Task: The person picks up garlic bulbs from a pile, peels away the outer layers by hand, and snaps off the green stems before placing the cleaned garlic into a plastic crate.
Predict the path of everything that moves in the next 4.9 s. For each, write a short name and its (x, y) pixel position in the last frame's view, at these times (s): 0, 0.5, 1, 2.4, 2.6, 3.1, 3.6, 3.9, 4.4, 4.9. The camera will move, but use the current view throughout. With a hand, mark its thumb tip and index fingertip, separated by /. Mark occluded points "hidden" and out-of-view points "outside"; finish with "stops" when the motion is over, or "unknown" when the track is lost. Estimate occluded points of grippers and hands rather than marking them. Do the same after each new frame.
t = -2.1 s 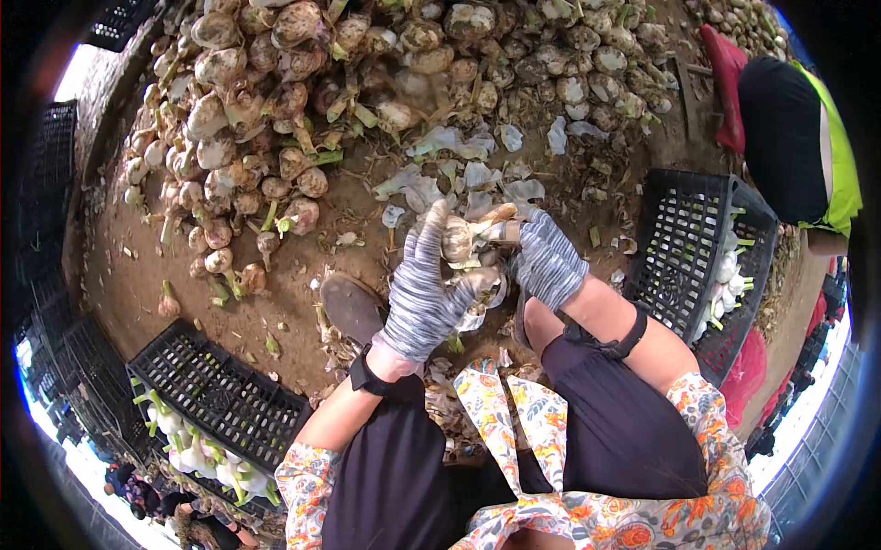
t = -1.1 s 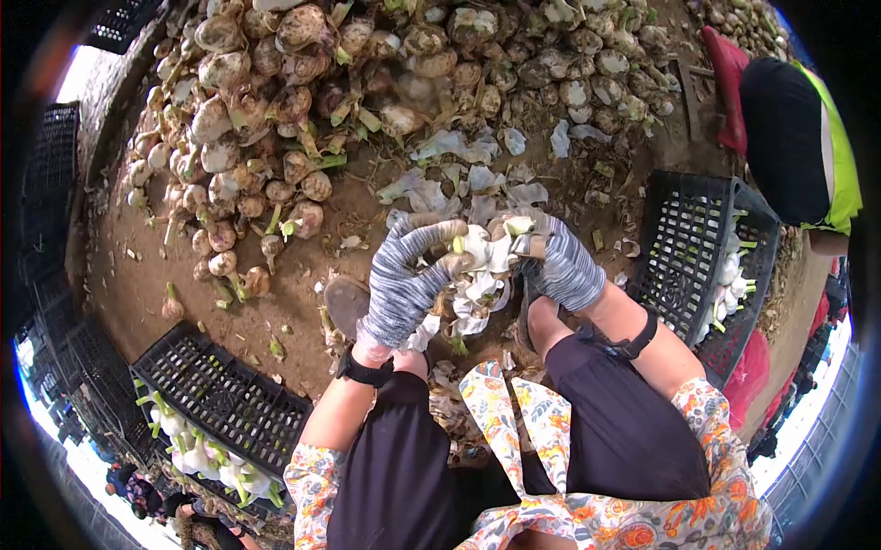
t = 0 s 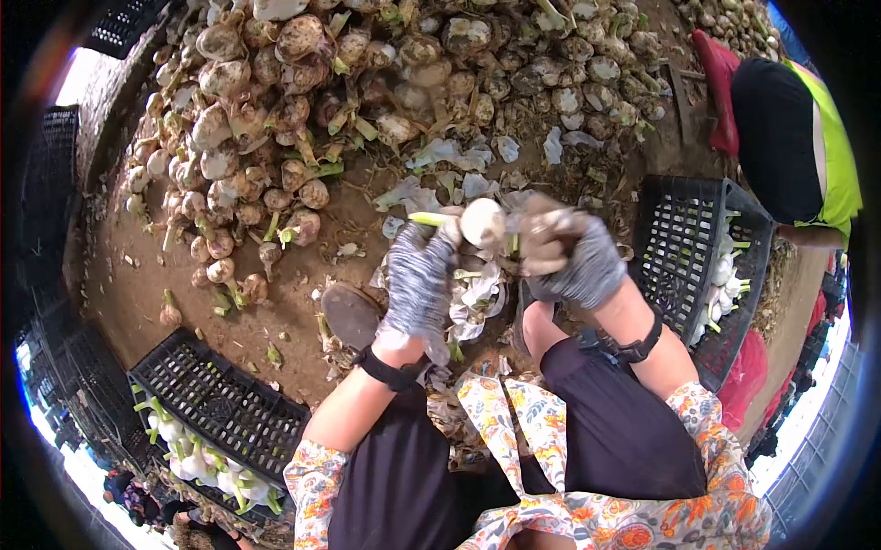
garlic bulb: (482, 221) (463, 241) (465, 253) hidden hidden hidden hidden hidden hidden hidden
small garlic bulb: (270, 253) (270, 253) (270, 253) (289, 252) (406, 243) (464, 241) (459, 235) (453, 257) (481, 246) (490, 241)
left hand: (455, 223)/(459, 218) (436, 229)/(442, 239) (441, 239)/(443, 241) (297, 248)/(286, 237) (420, 264)/(398, 209) (484, 269)/(449, 220) (456, 245)/(453, 222) (436, 222)/(459, 253) (444, 228)/(489, 235) (464, 244)/(461, 228)
right hand: (566, 220)/(548, 209) (497, 236)/(498, 224) (519, 227)/(517, 213) (477, 315)/(464, 312) (455, 251)/(437, 229) (484, 227)/(478, 212) (487, 240)/(489, 225) (482, 270)/(478, 246) (514, 264)/(504, 242) (543, 227)/(520, 225)

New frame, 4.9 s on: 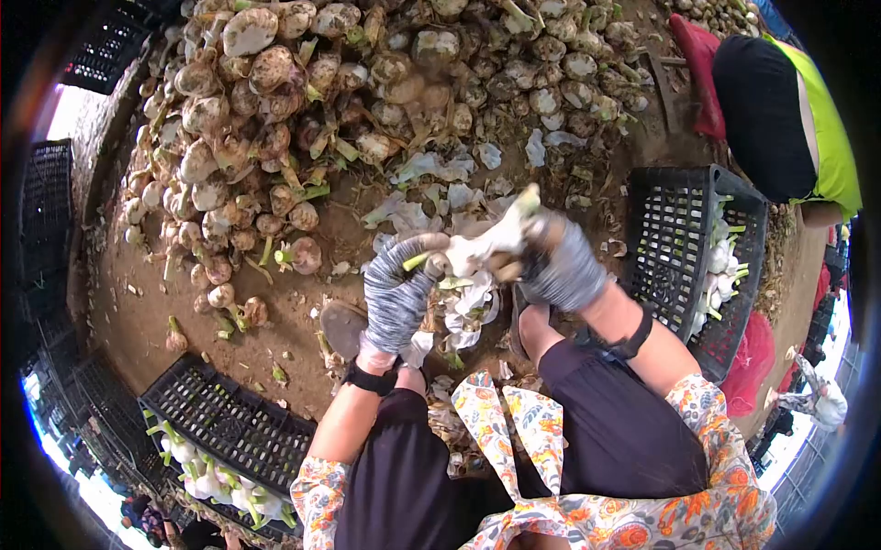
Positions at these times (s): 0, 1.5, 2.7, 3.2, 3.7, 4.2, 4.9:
garlic bulb: (374, 146) hidden (450, 247) (462, 250) (459, 246) (482, 259) (447, 237)
left hand: (444, 258)/(441, 242) (385, 171)/(369, 135) (455, 255)/(455, 228) (469, 252)/(452, 222) (440, 245)/(454, 225) (458, 272)/(460, 253) (424, 238)/(433, 227)
right hand: (520, 235)/(499, 235) (472, 238)/(473, 221) (489, 241)/(489, 230) (493, 251)/(487, 232) (524, 216)/(500, 214) (517, 220)/(493, 236) (552, 241)/(533, 227)

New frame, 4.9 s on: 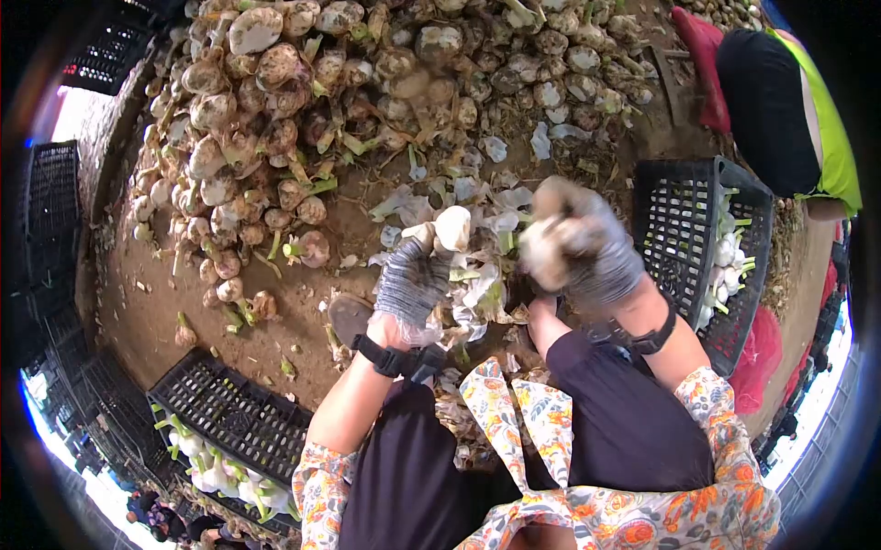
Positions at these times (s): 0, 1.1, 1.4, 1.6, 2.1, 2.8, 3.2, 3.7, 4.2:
garlic bulb: (453, 228) (738, 253) hidden hidden hidden hidden hidden hidden hidden
garlic bulb: hidden hidden hidden hidden hidden (454, 149) (463, 190) (443, 196) (456, 213)
heap of garlic peels: (475, 241) (485, 236) (486, 256) (494, 285) (474, 242) stops
left hand: (430, 229)/(439, 219) (464, 224)/(442, 184) (476, 287)/(485, 245) (482, 330)/(495, 297) (431, 245)/(430, 231) (452, 200)/(413, 162) (485, 217)/(446, 158) (440, 190)/(439, 179) (481, 223)/(450, 180)
right hand: (556, 229)/(537, 216) (694, 220)/(692, 196) (532, 168)/(538, 123) (458, 135)/(454, 108) (474, 120)/(456, 96) (480, 138)/(459, 149) (471, 176)/(472, 153) (492, 195)/(482, 184) (490, 214)/(486, 171)

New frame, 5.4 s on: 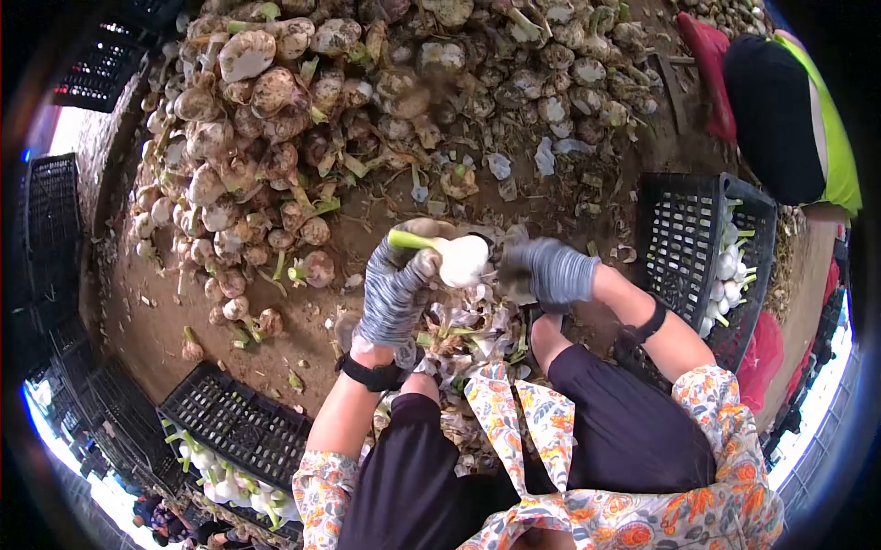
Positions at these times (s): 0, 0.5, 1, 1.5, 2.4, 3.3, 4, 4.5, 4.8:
garlic bulb: (463, 260) (458, 230) (602, 226) (756, 270) hidden hidden hidden hidden hidden
garlic bulb: (458, 181) (458, 181) (458, 181) (458, 181) (459, 220) (449, 244) (476, 232) (450, 222) (460, 218)
left hand: (442, 261)/(437, 229) (429, 239)/(444, 225) (469, 257)/(459, 218) (475, 272)/(481, 252) (480, 246)/(445, 194) (423, 216)/(460, 241) (476, 242)/(463, 214) (419, 229)/(432, 208) (432, 224)/(441, 211)
right hand: (514, 288)/(508, 279) (486, 221)/(464, 208) (623, 208)/(588, 207) (762, 297)/(727, 243) (493, 197)/(489, 192) (492, 261)/(485, 240) (518, 239)/(499, 218) (542, 307)/(514, 305) (508, 218)/(507, 217)

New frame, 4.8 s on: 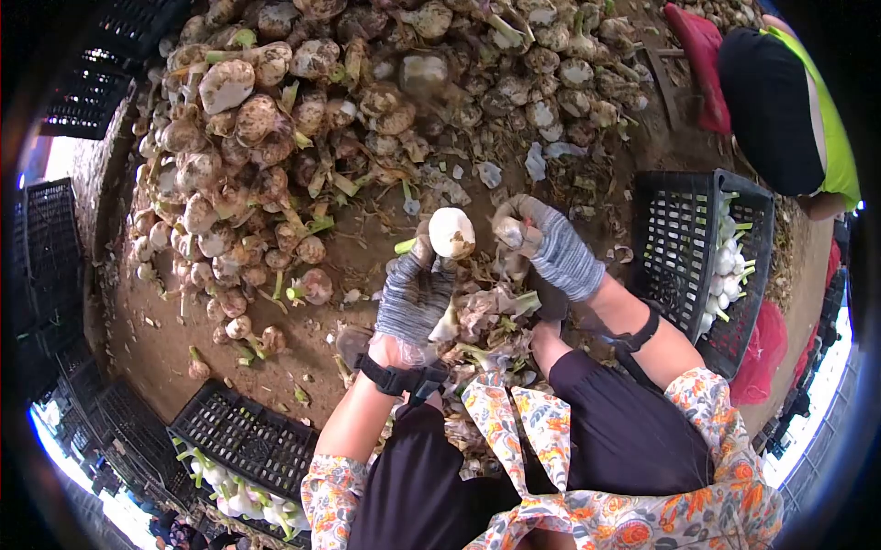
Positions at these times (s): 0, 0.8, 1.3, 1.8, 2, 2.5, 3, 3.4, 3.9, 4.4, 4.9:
garlic bulb: (452, 232) (453, 231) (450, 232) (454, 235) (455, 244) (460, 254) (429, 269) (429, 291) (416, 265) (419, 278) (421, 293)
garlic bulb: (423, 73) (423, 73) (423, 73) (423, 73) (423, 73) (423, 73) (423, 73) (410, 109) (394, 160) (437, 226) (437, 245)
left hand: (422, 244)/(431, 228) (429, 243)/(431, 224) (411, 237)/(430, 227) (425, 233)/(444, 236) (429, 232)/(436, 248) (441, 241)/(438, 257) (404, 253)/(415, 242) (402, 237)/(421, 242) (421, 228)/(366, 186) (468, 254)/(421, 196) (406, 222)/(464, 248)
right hand: (497, 234)/(496, 232) (478, 233)/(474, 226) (533, 201)/(534, 191) (481, 235)/(477, 217) (483, 235)/(479, 221) (485, 239)/(480, 228) (488, 189)/(497, 163) (390, 107)/(396, 63) (404, 129)/(409, 133) (449, 206)/(459, 182) (480, 246)/(476, 217)

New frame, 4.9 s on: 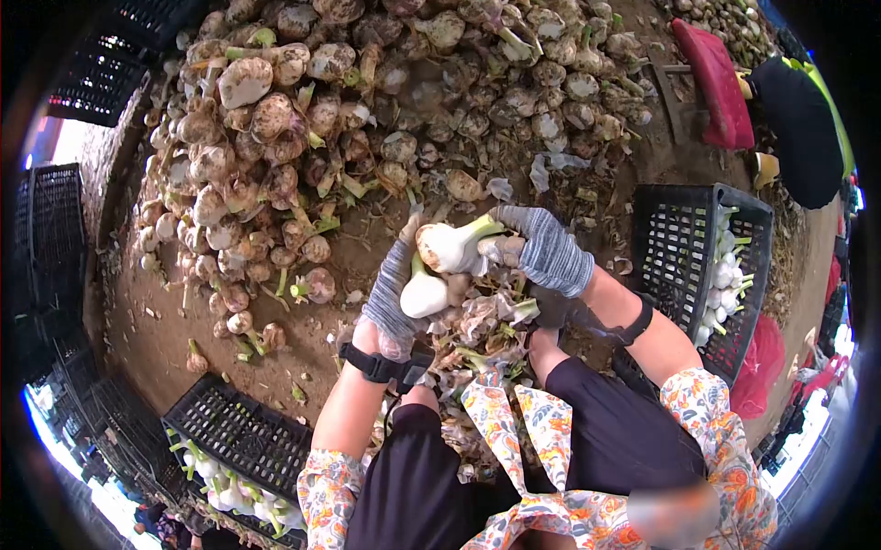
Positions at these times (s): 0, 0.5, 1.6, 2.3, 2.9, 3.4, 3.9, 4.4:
garlic bulb: (424, 294) (437, 294) (435, 291) (447, 305) (467, 296) (690, 295) hidden hidden
garlic bulb: (442, 247) (453, 252) (452, 242) (471, 264) (490, 256) (697, 245) hidden hidden
garlic bulb: hidden hidden hidden hidden hidden (563, 245) (563, 245) (502, 285)
heap of garlic peels: (479, 323) (479, 323) (479, 323) (479, 323) (479, 323) (479, 323) (477, 334) (496, 356)
left hand: (413, 223)/(467, 251) (440, 248)/(447, 235) (422, 249)/(442, 241) (447, 267)/(457, 254) (457, 264)/(469, 247) (491, 298)/(479, 250) (506, 362)/(512, 341) (527, 325)/(502, 253)
right hand: (483, 249)/(480, 222) (496, 252)/(477, 244) (495, 268)/(500, 241) (487, 261)/(487, 248) (533, 241)/(501, 239) (714, 253)/(689, 227) (577, 264)/(588, 250) (542, 298)/(529, 270)

